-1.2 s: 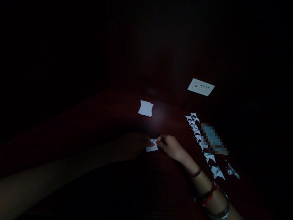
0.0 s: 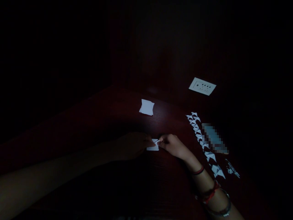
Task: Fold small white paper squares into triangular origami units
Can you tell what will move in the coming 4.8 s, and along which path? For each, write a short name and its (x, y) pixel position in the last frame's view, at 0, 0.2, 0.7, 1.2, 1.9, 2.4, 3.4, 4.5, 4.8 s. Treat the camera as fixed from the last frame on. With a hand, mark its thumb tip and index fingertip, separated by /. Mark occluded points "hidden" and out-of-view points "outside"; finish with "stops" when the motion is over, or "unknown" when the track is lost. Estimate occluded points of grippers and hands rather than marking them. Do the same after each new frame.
right hand: (159, 143)/(158, 146) (159, 143)/(158, 145) (159, 141)/(159, 143) (160, 142)/(156, 143) (160, 141)/(156, 140) (160, 142)/(155, 142) (163, 145)/(157, 145) (163, 145)/(156, 145) (168, 143)/(161, 143)

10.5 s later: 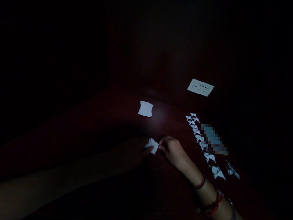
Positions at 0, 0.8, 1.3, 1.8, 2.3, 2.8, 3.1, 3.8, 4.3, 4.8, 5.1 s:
right hand: (160, 146)/(159, 147) (161, 147)/(158, 147) (161, 147)/(159, 149) (159, 150)/(157, 150) (160, 148)/(160, 151) (165, 154)/(163, 153) (166, 147)/(163, 150) (157, 149)/(154, 149) (157, 148)/(157, 144) stops

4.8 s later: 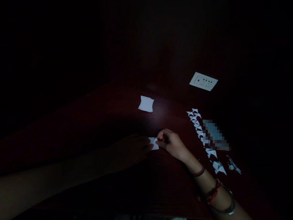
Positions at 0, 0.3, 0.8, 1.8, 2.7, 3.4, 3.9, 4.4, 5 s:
left hand: (150, 154)/(153, 149) (150, 154)/(153, 148) (147, 153)/(153, 149) (146, 150)/(153, 147) (145, 149)/(152, 147) (144, 149)/(152, 146) (143, 146)/(152, 142) stops
right hand: (158, 143)/(158, 140) (157, 142)/(157, 141) (161, 145)/(154, 147) (163, 149)/(154, 147) (166, 149)/(158, 148) (167, 147)/(159, 148) (164, 148)/(157, 146) (163, 145)/(157, 145) (166, 146)/(161, 148)

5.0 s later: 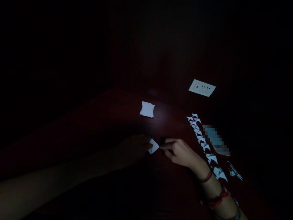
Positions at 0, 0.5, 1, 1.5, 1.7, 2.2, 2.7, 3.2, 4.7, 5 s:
right hand: (166, 150)/(161, 153) (158, 154)/(156, 149) (157, 152)/(156, 149) (158, 151)/(156, 149) (158, 150)/(157, 150) (158, 151)/(157, 149) (159, 148)/(156, 148) (159, 149)/(156, 149) (162, 142)/(158, 138) (162, 141)/(159, 140)

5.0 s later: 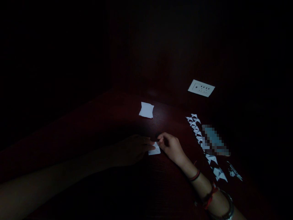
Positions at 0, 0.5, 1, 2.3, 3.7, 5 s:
left hand: (145, 152)/(155, 150) (144, 151)/(156, 149) (142, 150)/(154, 150) (145, 150)/(154, 149) (141, 146)/(153, 147) (142, 151)/(155, 151)
right hand: (161, 142)/(158, 141) (163, 151)/(156, 151) (165, 152)/(157, 151) (165, 153)/(157, 153) (166, 151)/(156, 151) (160, 149)/(159, 150)

